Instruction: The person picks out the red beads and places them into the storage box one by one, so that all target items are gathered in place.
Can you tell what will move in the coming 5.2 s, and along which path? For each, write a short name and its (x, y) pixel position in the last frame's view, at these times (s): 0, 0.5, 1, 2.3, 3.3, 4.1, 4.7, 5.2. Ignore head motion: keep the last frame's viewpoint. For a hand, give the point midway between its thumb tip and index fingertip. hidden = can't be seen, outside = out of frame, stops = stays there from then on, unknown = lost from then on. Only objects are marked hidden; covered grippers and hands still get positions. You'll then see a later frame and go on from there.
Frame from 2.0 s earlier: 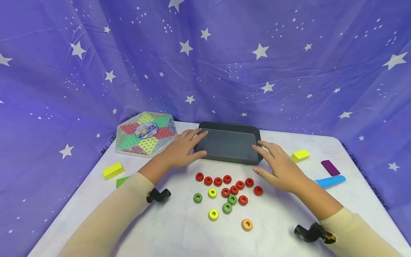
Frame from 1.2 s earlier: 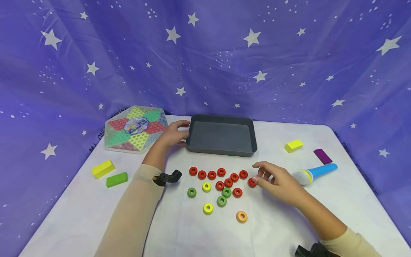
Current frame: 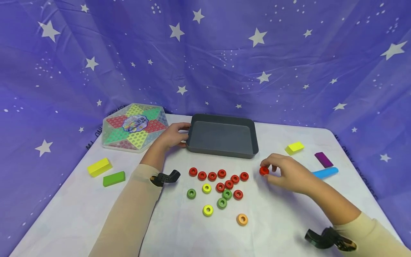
red ring bead: (264, 171) (259, 139) (241, 126) (236, 128) stops
red ring bead: (244, 176) (244, 176) (244, 176) (244, 176) (245, 177) (250, 130) (237, 129) (236, 135)
right hand: (266, 175) (263, 142) (245, 126) (239, 123) (247, 182) (253, 134) (240, 133) (237, 138)

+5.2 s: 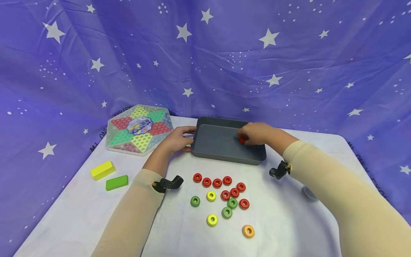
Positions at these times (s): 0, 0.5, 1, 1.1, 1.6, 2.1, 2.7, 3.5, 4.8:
red ring bead: (244, 203) (244, 203) (244, 203) (244, 203) (244, 204) (258, 179) (250, 134) (232, 128) (235, 131)
right hand: (244, 143) (248, 133) (255, 168) (252, 181) (245, 210) (259, 184) (252, 135) (233, 130) (250, 128)

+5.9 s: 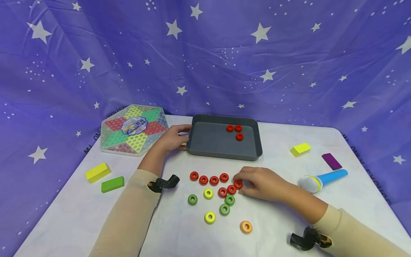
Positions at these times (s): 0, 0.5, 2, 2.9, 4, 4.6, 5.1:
red ring bead: (238, 184) (244, 171) (221, 120) (218, 126) stops
red ring bead: (231, 189) (231, 189) (231, 189) (231, 189) (231, 189) (241, 177) (242, 141)
right hand: (239, 189) (246, 175) (222, 121) (218, 123) (234, 193) (243, 181) (244, 144)

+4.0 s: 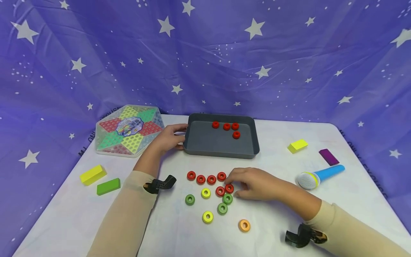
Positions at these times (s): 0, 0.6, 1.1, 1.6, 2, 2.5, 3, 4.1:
red ring bead: (229, 188) (238, 176) (238, 139) (220, 117) (211, 117) (207, 122) (206, 124) (207, 125)
right hand: (232, 192) (240, 180) (240, 142) (221, 120) (212, 119) (209, 124) (208, 122) (222, 180)

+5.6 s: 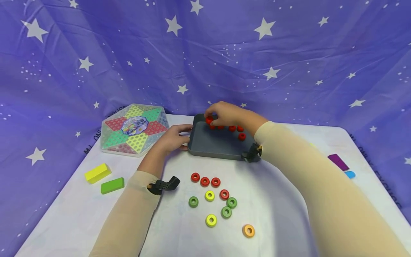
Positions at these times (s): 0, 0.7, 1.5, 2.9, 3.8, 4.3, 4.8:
red ring bead: (224, 194) (224, 194) (224, 194) (226, 191) (221, 137) (212, 127) (203, 131)
right hand: (209, 121) (203, 127) (208, 119) (227, 197) (222, 142) (211, 130) (202, 133)

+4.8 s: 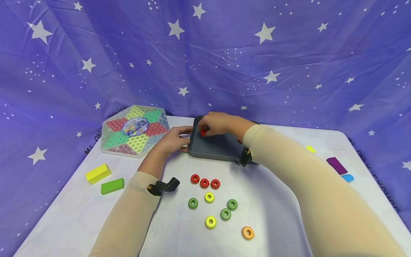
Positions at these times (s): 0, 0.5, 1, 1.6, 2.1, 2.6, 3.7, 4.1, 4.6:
red ring bead: (215, 184) (215, 184) (215, 184) (215, 184) (215, 185) (227, 169) (216, 133) (214, 137) (214, 138)
right hand: (203, 135) (202, 139) (212, 132) (221, 178) (215, 190) (229, 173) (217, 134) (213, 139) (216, 130)

